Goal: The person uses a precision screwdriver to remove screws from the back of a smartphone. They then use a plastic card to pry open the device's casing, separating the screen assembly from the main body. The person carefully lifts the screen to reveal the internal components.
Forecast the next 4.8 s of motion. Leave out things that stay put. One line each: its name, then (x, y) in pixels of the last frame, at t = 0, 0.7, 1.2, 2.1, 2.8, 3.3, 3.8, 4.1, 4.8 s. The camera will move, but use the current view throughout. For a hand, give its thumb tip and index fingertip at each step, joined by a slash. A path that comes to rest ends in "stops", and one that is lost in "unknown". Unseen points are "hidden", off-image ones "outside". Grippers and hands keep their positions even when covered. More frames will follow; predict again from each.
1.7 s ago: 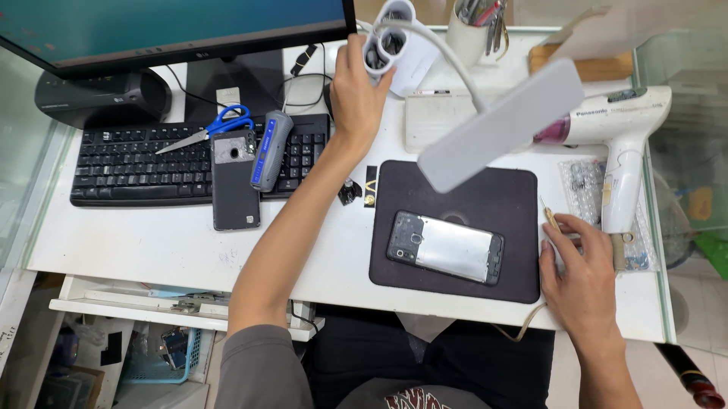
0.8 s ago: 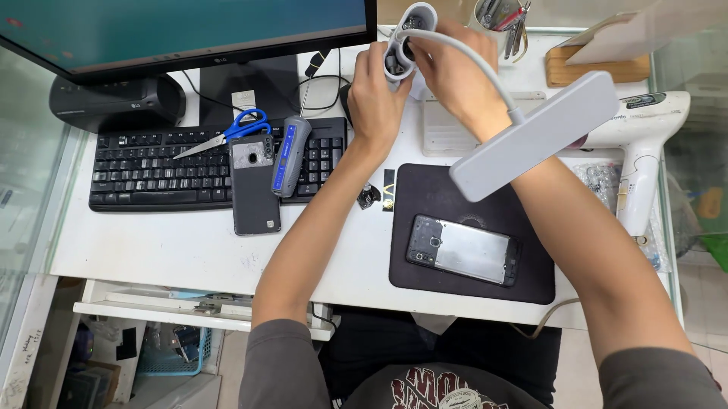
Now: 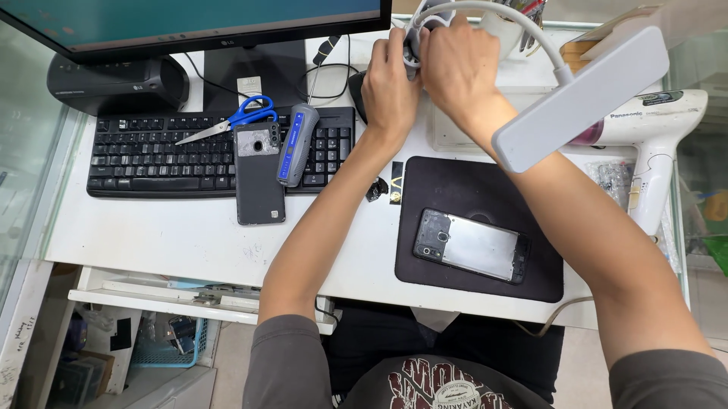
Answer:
black smartphone with exposed silver back: (471, 247) (471, 247) (471, 247) (471, 247) (471, 247) (471, 247) (489, 225) (499, 214) (485, 197)
white gooseneck desk lamp with pen holder base: (578, 100) (547, 85) (476, 34) (452, 45) (453, 22) (468, 67) stops
silver SIM ejector pin: hidden hidden (492, 67) (523, 113) (587, 103) (619, 181) (561, 218) (571, 216) (578, 200)
left hand: (422, 68)/(400, 30) (421, 59)/(401, 14) (414, 54)/outside (422, 90)/(436, 74) (421, 82)/(444, 59) (428, 146)/(454, 116) (450, 241)/(469, 208) (467, 229)/(475, 203) (482, 207)/(482, 183)
right hand: (425, 34)/(442, 48) (428, 33)/(437, 34) (507, 37)/(490, 55) (536, 99)/(526, 105) (606, 87)/(593, 104) (629, 169)/(635, 180) (572, 223)/(576, 219) (580, 216)/(595, 208) (586, 193)/(600, 186)

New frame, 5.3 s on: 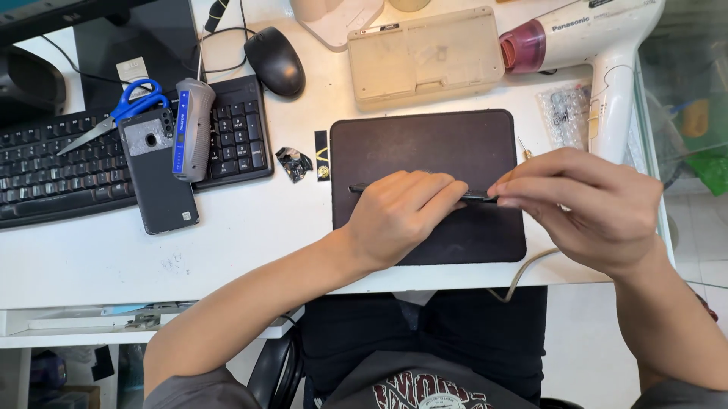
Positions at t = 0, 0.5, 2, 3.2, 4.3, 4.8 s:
black smartphone with exposed silver back: (427, 194) (427, 192) (422, 188) (413, 187) (407, 185) (409, 208)
silver SIM ejector pin: (491, 198) (484, 191) (527, 159) hidden (493, 189) (493, 189)
black SIM card tray: hidden hidden hidden hidden (464, 169) (437, 156)
left hand: (457, 209)/(458, 186) (460, 208)/(455, 177) (457, 204)/(451, 176) (450, 193)/(438, 168) (450, 195)/(434, 169) (438, 215)/(434, 193)
right hand: (499, 192)/(503, 181) (494, 191)/(496, 176) (547, 166)/(536, 152) (491, 184)/(483, 171) (481, 157)/(475, 149) (443, 150)/(445, 138)

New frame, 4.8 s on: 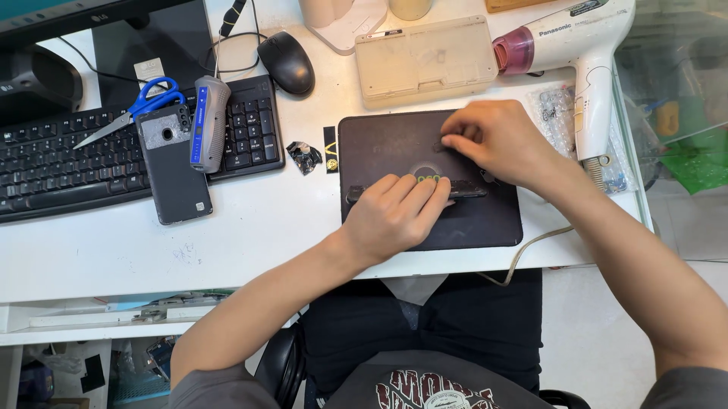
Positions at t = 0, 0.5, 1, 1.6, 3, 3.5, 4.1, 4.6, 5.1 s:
black smartphone with exposed silver back: (416, 192) (418, 187) (417, 188) (421, 184) (420, 190) (436, 219) (415, 182) (358, 177) (360, 165)
black SIM card tray: (442, 145) (443, 135) (443, 135) (453, 135) (411, 67) stops
translucent plastic parts box with hinged lid: (425, 61) (426, 55) (416, 60) (448, 64) stops
left hand: (443, 200)/(440, 179) (444, 193)/(441, 173) (445, 193)/(441, 174) (449, 198)/(416, 181) (398, 204)/(399, 192) (403, 231)/(413, 217) (417, 195)/(409, 175) (359, 183)/(344, 176) (361, 171)/(348, 159)
right hand: (448, 142)/(450, 132) (404, 88)/(395, 66) (435, 9)/(443, 19) (446, 127)/(456, 117) (502, 194)/(503, 170) (510, 203)/(514, 190) outside (601, 143)/(603, 134) (578, 126)/(589, 121)

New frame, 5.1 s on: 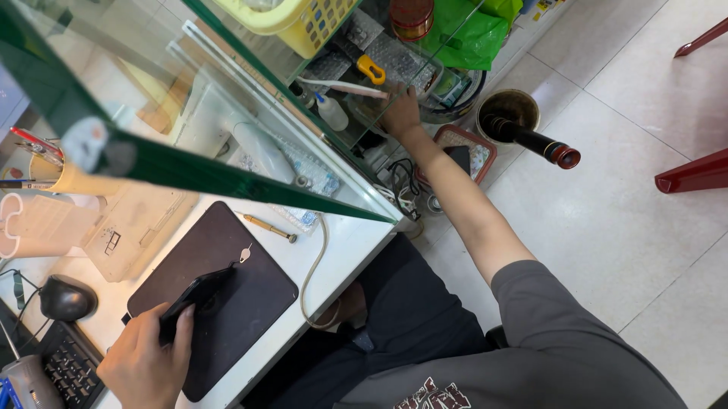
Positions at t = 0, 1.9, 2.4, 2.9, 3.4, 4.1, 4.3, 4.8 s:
black smartphone with exposed silver back: (184, 303) (221, 278) (211, 291) (212, 293) (202, 292) (186, 292) (190, 296) (215, 286)
thin silver pry card: hidden hidden (295, 270) (255, 262) (239, 259) (215, 238) (226, 239) (250, 275)
left hand: (188, 307)/(168, 308) (236, 284)/(208, 287) (222, 296)/(196, 294) (222, 300)/(192, 302) (208, 308)/(194, 295) (181, 293)/(176, 296) (206, 306)/(182, 301) (223, 295)/(199, 290)

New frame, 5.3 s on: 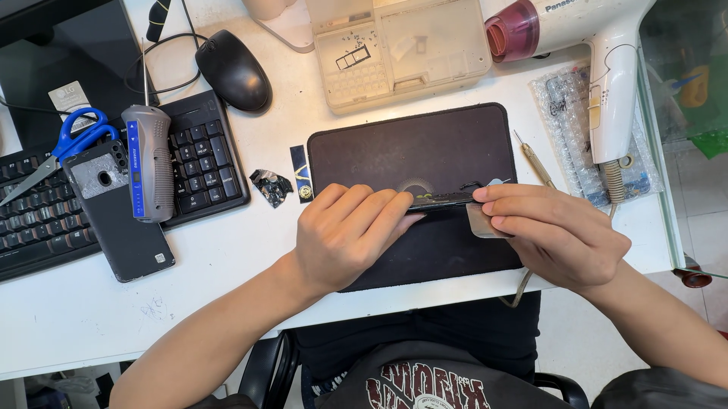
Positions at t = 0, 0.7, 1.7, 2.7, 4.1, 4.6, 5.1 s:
thin silver pry card: (485, 220) (481, 219) (465, 222) (449, 222) (435, 222) stops
left hand: (416, 217)/(403, 199) (417, 218)/(406, 199) (418, 216)/(407, 198) (412, 217)/(405, 183) (410, 219)/(410, 177) stops
right hand: (485, 214)/(497, 211) (482, 216)/(496, 207) (478, 224)/(474, 217) (459, 218)/(462, 217) (450, 220)/(446, 212) stops

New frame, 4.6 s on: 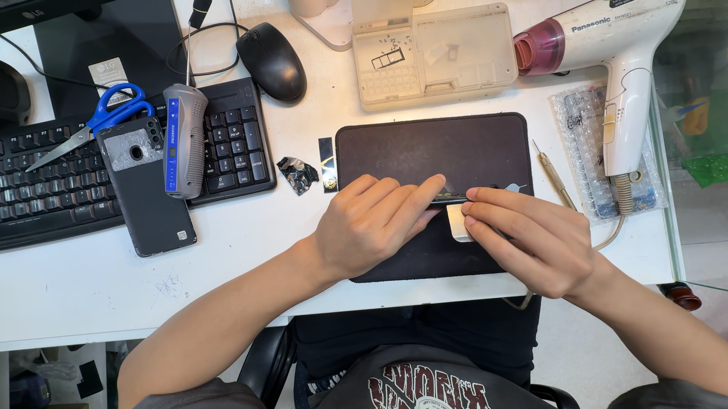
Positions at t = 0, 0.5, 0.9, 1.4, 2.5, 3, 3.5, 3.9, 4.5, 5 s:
black smartphone with exposed silver back: (437, 199) (438, 200) (437, 201) (435, 201) (432, 199) (433, 198) (427, 202) (425, 186) (440, 196) (425, 197)
thin silver pry card: (460, 223) (458, 222) (457, 211) (460, 218) (448, 217) (439, 219) (447, 217) (456, 225) (504, 154) (491, 148)
left hand: (430, 217)/(438, 176) (430, 217)/(438, 176) (429, 218)/(439, 176) (428, 215)/(436, 173) (427, 214)/(434, 172) (426, 216)/(437, 171) (383, 218)/(383, 188) (384, 204)/(377, 188) (387, 208)/(382, 190) (396, 214)/(386, 192)
right hand: (475, 222)/(474, 215) (471, 222)/(471, 214) (469, 209)/(474, 204) (467, 215)/(474, 210) (466, 216)/(462, 208) (461, 219)/(454, 209) (463, 208)/(461, 204) (482, 214)/(473, 210) (502, 165)/(496, 130) (455, 210)/(426, 186)

